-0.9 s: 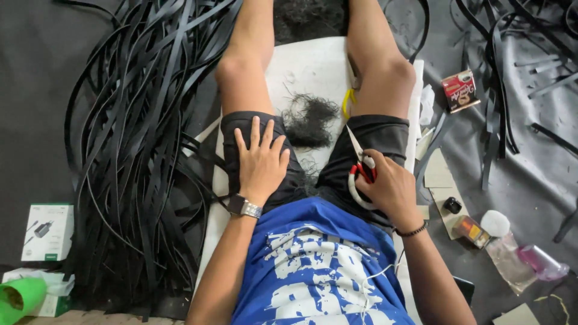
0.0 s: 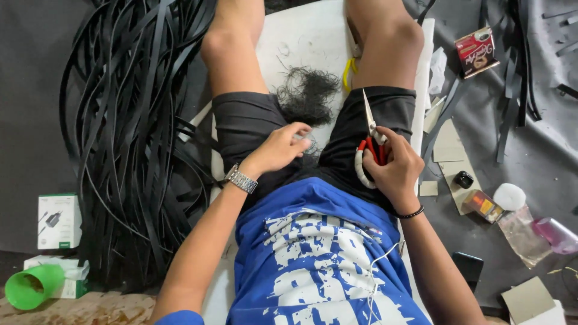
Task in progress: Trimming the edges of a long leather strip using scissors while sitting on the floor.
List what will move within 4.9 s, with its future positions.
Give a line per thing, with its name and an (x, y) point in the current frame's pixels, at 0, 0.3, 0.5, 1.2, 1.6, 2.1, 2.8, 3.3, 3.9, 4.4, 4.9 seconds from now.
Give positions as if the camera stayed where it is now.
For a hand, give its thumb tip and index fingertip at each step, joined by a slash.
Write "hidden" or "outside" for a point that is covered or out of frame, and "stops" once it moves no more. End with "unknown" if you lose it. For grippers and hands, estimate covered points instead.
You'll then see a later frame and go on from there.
red and white handled scissors: (373, 139) (373, 141) (374, 138) (375, 136) (375, 139) (365, 154) (366, 178) stops
long black leather strip: (425, 12) (425, 12) (425, 12) (425, 12) (425, 12) (425, 12) (425, 12) (499, 41) (441, 104) (226, 154) (153, 159)
left hand: (308, 145)/(310, 131) (332, 146)/(327, 136) (332, 134)/(343, 150) (344, 127)/(335, 152) (319, 147)/(314, 151) (304, 115)/(307, 107) (227, 79)/(232, 76) (237, 76)/(241, 73) (392, 164)/(397, 147) (272, 178)/(278, 175) (228, 178)/(232, 169)
right hand: (369, 150)/(381, 126) (367, 152)/(380, 128) (367, 150)/(380, 127) (369, 149)/(383, 126) (368, 152)/(382, 129) (365, 157)/(372, 144) (492, 120)/(487, 119) (437, 103)/(436, 103) (442, 53)/(430, 48) (415, 189)/(431, 189) (423, 194)/(431, 176)

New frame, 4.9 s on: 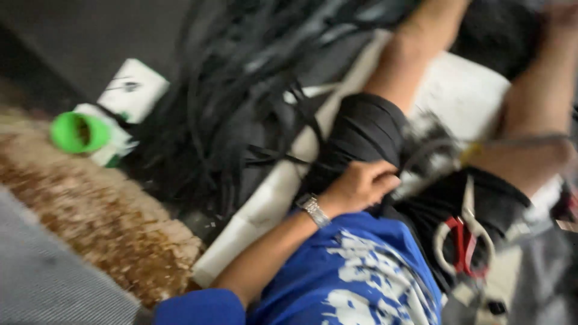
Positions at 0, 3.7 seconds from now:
long black leather strip: (452, 143) (401, 121)
left hand: (395, 180)/(395, 174) (265, 81)/(254, 65)

